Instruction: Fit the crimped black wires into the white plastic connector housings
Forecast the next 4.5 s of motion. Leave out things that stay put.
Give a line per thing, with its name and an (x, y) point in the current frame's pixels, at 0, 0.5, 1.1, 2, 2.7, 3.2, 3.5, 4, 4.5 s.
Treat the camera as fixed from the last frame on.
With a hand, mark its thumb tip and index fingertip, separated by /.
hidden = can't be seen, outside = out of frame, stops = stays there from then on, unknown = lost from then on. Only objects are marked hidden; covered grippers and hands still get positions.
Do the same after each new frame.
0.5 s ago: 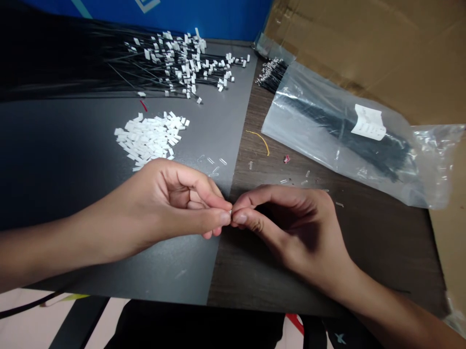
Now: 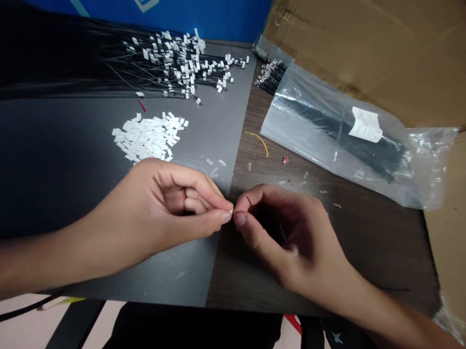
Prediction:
small white connector housing: (231, 210) (230, 209) (229, 211) (230, 202) (248, 184) (240, 200) (239, 200) (235, 203) (234, 204)
thin black crimped wire: (395, 289) (394, 292) (411, 293) hidden (247, 212) (209, 242) (210, 238) (202, 204) (205, 207)
left hand: (229, 225)/(229, 217) (235, 220)/(228, 222) (236, 208)/(251, 215) (237, 208)/(255, 206) (265, 211)/(251, 214) unknown
right hand: (226, 221)/(232, 229) (221, 216)/(228, 224) (213, 224)/(228, 227) (217, 213)/(234, 210) (226, 198)/(251, 193) (229, 214)/(240, 211) (225, 213)/(239, 212) (231, 207)/(237, 217) (230, 211)/(237, 218)

